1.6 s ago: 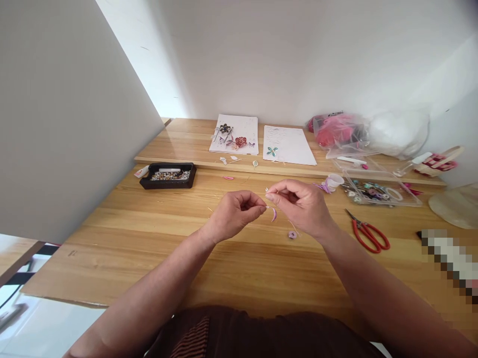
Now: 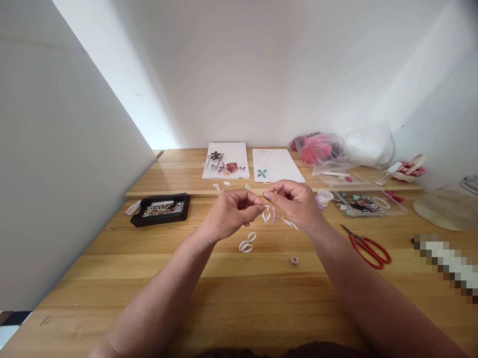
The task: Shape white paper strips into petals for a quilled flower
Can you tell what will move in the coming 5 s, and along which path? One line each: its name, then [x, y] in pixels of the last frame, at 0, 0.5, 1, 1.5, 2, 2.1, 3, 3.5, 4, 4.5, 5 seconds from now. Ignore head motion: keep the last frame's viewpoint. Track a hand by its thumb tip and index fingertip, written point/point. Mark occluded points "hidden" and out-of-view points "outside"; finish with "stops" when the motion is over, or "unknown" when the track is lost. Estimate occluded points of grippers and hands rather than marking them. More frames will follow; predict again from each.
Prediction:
thin purple and white petal strip: [273, 213] [257, 190] [267, 212] [270, 212] [260, 192] [258, 190] [260, 197] [270, 214] [268, 205] [262, 197] [256, 191]
left hand: [267, 208]/[262, 210] [249, 186]/[245, 191] [260, 206]/[255, 208] [263, 207]/[257, 208] [250, 188]/[246, 192] [249, 187]/[244, 191] [254, 192]/[247, 196] [263, 208]/[258, 209] [262, 201]/[256, 203] [255, 190]/[250, 194] [249, 187]/[243, 191]
right hand: [265, 194]/[266, 198] [255, 203]/[260, 211] [272, 196]/[271, 199] [266, 194]/[266, 198] [257, 201]/[261, 207] [256, 202]/[261, 209] [265, 203]/[262, 203] [268, 196]/[267, 199] [263, 196]/[264, 201] [254, 205]/[259, 210] [249, 212]/[250, 219]

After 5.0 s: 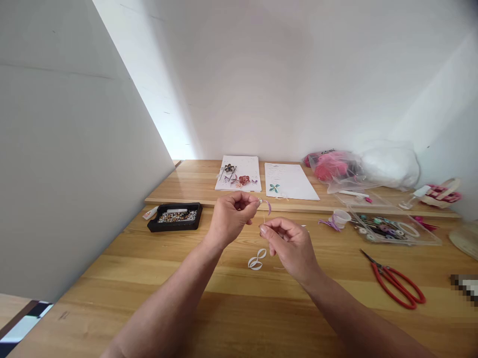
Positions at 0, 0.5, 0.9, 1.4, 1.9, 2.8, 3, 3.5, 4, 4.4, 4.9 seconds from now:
thin purple and white petal strip: [270, 207] [279, 235] [284, 239] [271, 211] [270, 212] [280, 238] [275, 220] [267, 217] [276, 224] [265, 209] [269, 225]
left hand: [262, 202]/[257, 206] [271, 228]/[270, 229] [276, 229]/[272, 232] [263, 206]/[258, 209] [261, 209]/[258, 209] [274, 229]/[269, 229] [267, 212]/[261, 215] [260, 212]/[258, 214] [269, 218]/[264, 220] [258, 205]/[254, 207] [262, 219]/[261, 221]
right hand: [261, 228]/[262, 234] [281, 223]/[283, 230] [278, 215]/[281, 221] [264, 223]/[269, 229] [267, 223]/[272, 230] [277, 213]/[277, 216] [269, 218]/[273, 223] [271, 224]/[273, 229] [272, 216]/[274, 220] [260, 225]/[265, 230] [277, 219]/[277, 222]

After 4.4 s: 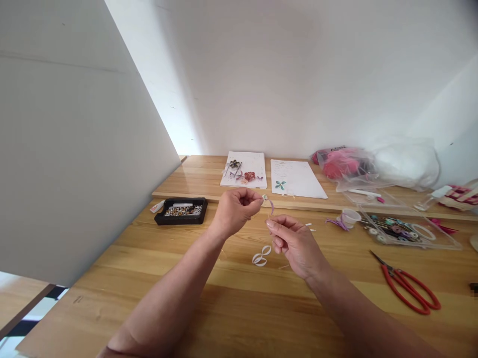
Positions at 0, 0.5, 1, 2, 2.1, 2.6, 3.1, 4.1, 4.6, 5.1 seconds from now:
thin purple and white petal strip: [272, 206] [275, 222] [286, 233] [273, 216] [277, 224] [283, 220] [271, 207] [272, 206] [282, 231] [278, 214]
left hand: [264, 201]/[260, 203] [268, 216]/[266, 217] [280, 224]/[275, 226] [266, 210]/[264, 213] [270, 217]/[268, 221] [275, 214]/[270, 216] [263, 203]/[261, 205] [265, 200]/[260, 203] [274, 226]/[271, 228] [271, 205]/[265, 208]
right hand: [267, 222]/[270, 227] [284, 216]/[284, 219] [279, 212]/[281, 216] [276, 225]/[278, 230] [283, 220]/[282, 226] [276, 213]/[279, 218] [269, 222]/[273, 230] [268, 220]/[273, 227] [282, 217]/[282, 221] [271, 218]/[278, 225]

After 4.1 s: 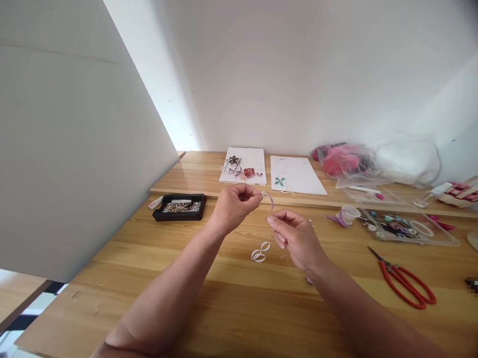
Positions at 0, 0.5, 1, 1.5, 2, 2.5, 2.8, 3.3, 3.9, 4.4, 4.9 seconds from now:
thin purple and white petal strip: [272, 203] [281, 228] [277, 211] [273, 214] [287, 226] [270, 204] [284, 229] [281, 210] [270, 203] [288, 232] [275, 202]
left hand: [265, 197]/[259, 200] [273, 223]/[271, 225] [271, 202]/[265, 205] [267, 208]/[265, 210] [282, 219]/[275, 220] [264, 199]/[260, 201] [276, 221]/[274, 225] [276, 204]/[268, 206] [264, 200]/[260, 201] [282, 224]/[276, 224] [269, 196]/[260, 200]
right hand: [267, 217]/[272, 224] [281, 214]/[282, 218] [270, 215]/[277, 221] [278, 216]/[282, 223] [278, 210]/[282, 215] [265, 221]/[271, 230] [284, 213]/[286, 220] [278, 209]/[282, 214] [269, 219]/[272, 224] [281, 208]/[284, 211] [278, 210]/[281, 216]

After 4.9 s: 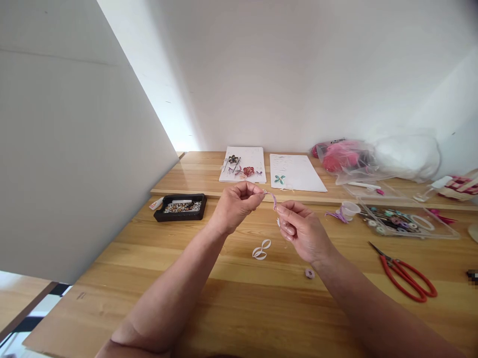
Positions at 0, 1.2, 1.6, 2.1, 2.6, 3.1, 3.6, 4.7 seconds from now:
thin purple and white petal strip: [274, 200] [284, 226] [288, 229] [278, 203] [272, 200] [286, 230] [284, 214] [278, 213]
left hand: [268, 194]/[260, 197] [279, 218]/[273, 219] [283, 222]/[275, 223] [273, 195]/[264, 200] [264, 194]/[258, 197] [281, 221]/[275, 223] [278, 208]/[271, 211] [271, 208]/[270, 211]
right hand: [277, 207]/[280, 213] [284, 207]/[282, 207] [279, 207]/[279, 210] [272, 211]/[277, 218] [272, 218]/[271, 223] [284, 208]/[283, 209] [277, 206]/[279, 211] [278, 215]/[280, 223]

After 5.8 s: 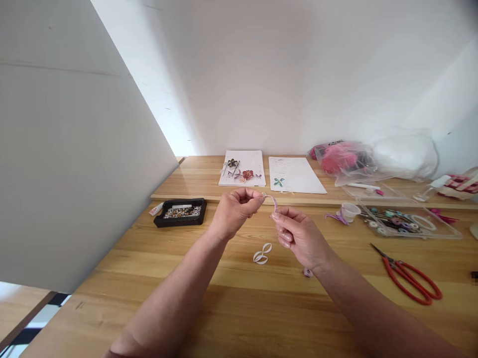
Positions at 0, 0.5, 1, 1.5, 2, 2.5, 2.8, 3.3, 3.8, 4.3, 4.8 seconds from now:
thin purple and white petal strip: [275, 203] [270, 206] [288, 230] [282, 211] [277, 207] [280, 215] [280, 216] [278, 210] [279, 206] [277, 204] [282, 206]
left hand: [267, 196]/[261, 201] [263, 201]/[261, 203] [280, 221]/[276, 222] [277, 205]/[272, 210] [274, 203]/[268, 207] [283, 212]/[276, 216] [284, 213]/[278, 216] [275, 205]/[270, 209] [272, 201]/[267, 204] [270, 200]/[266, 203] [275, 202]/[270, 206]
right hand: [272, 214]/[278, 220] [269, 222]/[271, 229] [283, 205]/[289, 214] [273, 211]/[276, 220] [278, 211]/[279, 216] [281, 207]/[283, 215] [279, 208]/[282, 215] [280, 208]/[282, 214] [287, 201]/[284, 211] [286, 203]/[284, 205] [290, 204]/[287, 197]

